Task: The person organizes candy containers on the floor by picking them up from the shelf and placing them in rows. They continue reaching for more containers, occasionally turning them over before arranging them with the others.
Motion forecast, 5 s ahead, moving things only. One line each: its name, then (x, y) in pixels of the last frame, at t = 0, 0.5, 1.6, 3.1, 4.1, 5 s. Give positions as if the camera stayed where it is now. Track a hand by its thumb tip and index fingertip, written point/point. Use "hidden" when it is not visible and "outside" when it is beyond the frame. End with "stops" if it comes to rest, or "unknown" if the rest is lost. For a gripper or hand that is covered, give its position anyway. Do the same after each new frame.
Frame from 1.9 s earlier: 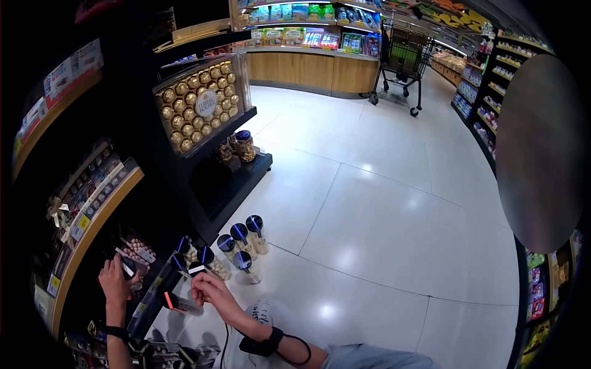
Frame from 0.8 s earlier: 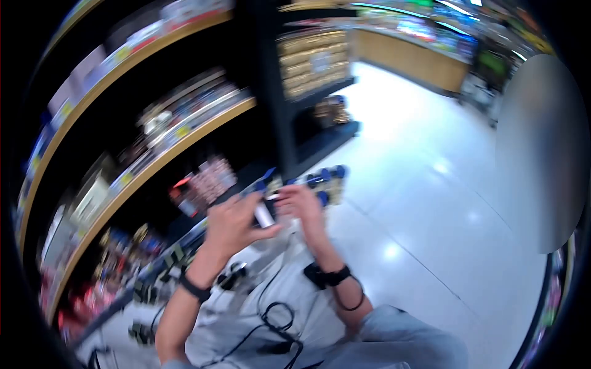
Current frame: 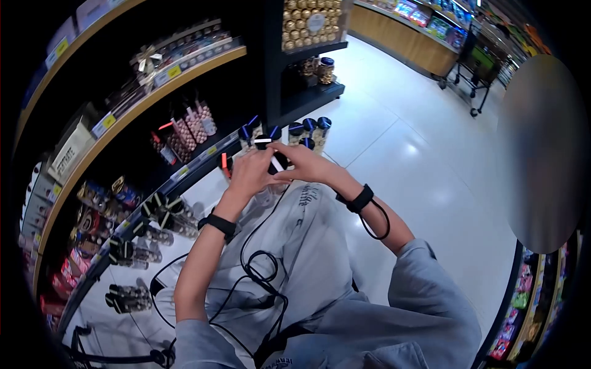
pink candy jar with black lid: (278, 167) (300, 165) (276, 170) (281, 165) stops
pink candy jar with black lid: (260, 187) (264, 194) (251, 181) (252, 162) stops
pink candy jar with black lid: hidden hidden hidden hidden (192, 124) (206, 121)
left hand: (286, 181)/(271, 150) (273, 163)/(272, 153) (258, 178)/(252, 163) (190, 124)/(182, 109) (202, 114)/(184, 115) (212, 120)/(202, 106)
right hand: (277, 180)/(270, 145) (299, 165)/(301, 150) (281, 170)/(276, 153) (235, 169)/(231, 167) (236, 172)/(233, 172) (236, 174)/(234, 175)

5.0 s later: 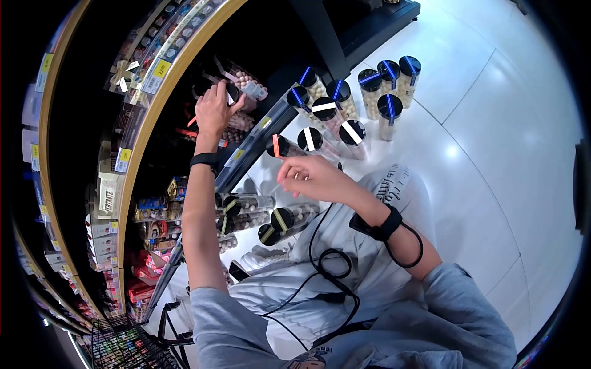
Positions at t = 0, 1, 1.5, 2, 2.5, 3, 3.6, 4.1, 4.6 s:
pink candy jar with black lid: (238, 99) (273, 122) (274, 127) (265, 125) (270, 127) (274, 129) stops
pink candy jar with black lid: (235, 120) (261, 143) (265, 149) (263, 153) (260, 149) stops
candy jar with green-striped lid: (272, 233) (272, 233) (272, 233) (272, 233) (272, 233) (272, 233) (272, 233) (271, 232) (280, 223)
left hand: (244, 96)/(223, 84) (276, 117)/(254, 109) (273, 117)/(255, 117) (265, 125)/(246, 108) (271, 126)/(249, 118) (259, 156)/(250, 129) (248, 157)/(230, 138) (275, 249)/(256, 222) (277, 240)/(261, 224)
right hand: (284, 184)/(284, 183) (283, 180)/(283, 179) (286, 179)/(281, 179) (282, 181)/(281, 180) (284, 182)/(283, 181) (284, 182)/(283, 181) (285, 179)/(283, 177) (278, 167)/(278, 169) (290, 229)/(273, 208)

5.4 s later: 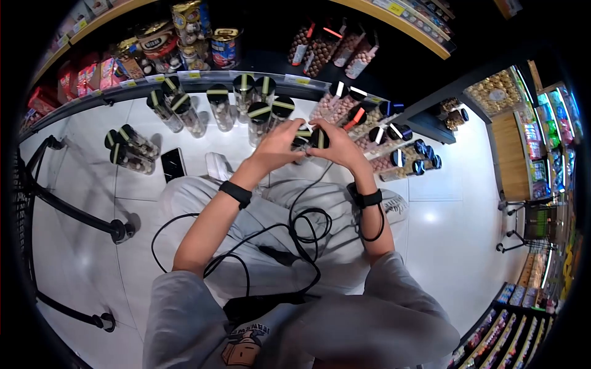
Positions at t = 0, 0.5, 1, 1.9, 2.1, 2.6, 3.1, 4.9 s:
left hand: (302, 152)/(303, 124) (305, 151)/(318, 118) (304, 158)/(316, 118) (300, 157)/(312, 123) stops

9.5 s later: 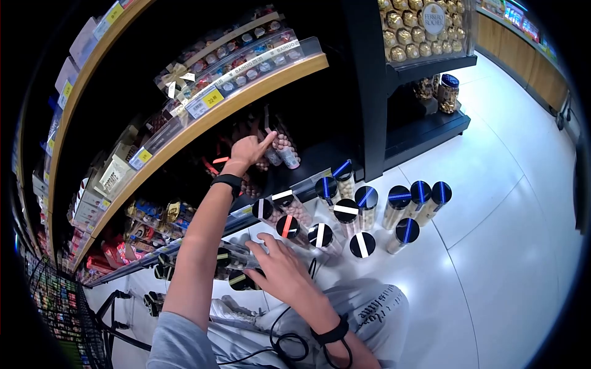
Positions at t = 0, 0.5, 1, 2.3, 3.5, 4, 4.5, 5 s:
pink candy jar with black lid: (285, 149) (285, 149) (285, 149) (286, 152) (447, 305) (427, 292) (424, 292) (420, 291)
pink candy jar with black lid: hidden hidden hidden (270, 159) (437, 260) (419, 259) (410, 256) (401, 264)
left hand: (275, 134)/(258, 114) (275, 134)/(264, 110) (273, 135)/(266, 115) (283, 130)/(269, 129) (454, 314)/(455, 292) (430, 300)/(434, 283) (424, 304)/(434, 282) (428, 311)/(444, 284)
right hand: (250, 269)/(250, 241) (251, 269)/(250, 242) (252, 270)/(251, 244) (250, 273)/(251, 253) (237, 280)/(245, 262) (240, 278)/(243, 263) (238, 282)/(245, 269) (242, 285)/(246, 270)

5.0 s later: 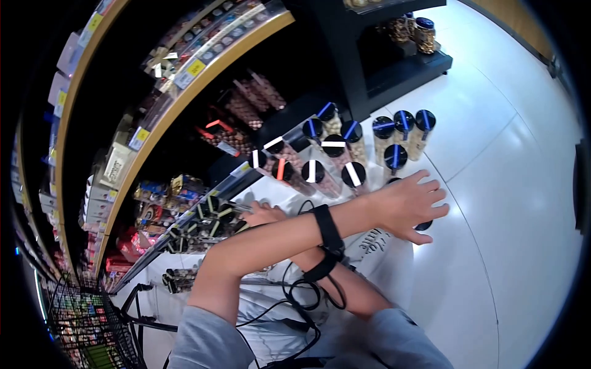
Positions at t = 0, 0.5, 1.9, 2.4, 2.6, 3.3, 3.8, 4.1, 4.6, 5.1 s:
brown chocolate jar with red stripe: (229, 136) (229, 136) (237, 134) (223, 132) (213, 145) (245, 181) stops
brown chocolate jar with red stripe: hidden hidden hidden (219, 154) (211, 166) (235, 198) (238, 195) (237, 197) (231, 191) (231, 191)
left hand: (428, 234)/(440, 205) (253, 111)/(241, 102) (235, 110)/(220, 120) (221, 126)/(201, 127) (211, 141)/(190, 136) (243, 178)/(230, 158) (246, 180)/(232, 162) (243, 181)/(231, 165) (214, 138)/(201, 134) (226, 110)/(212, 99)
right hand: (247, 235)/(249, 220) (258, 232)/(257, 214) stops

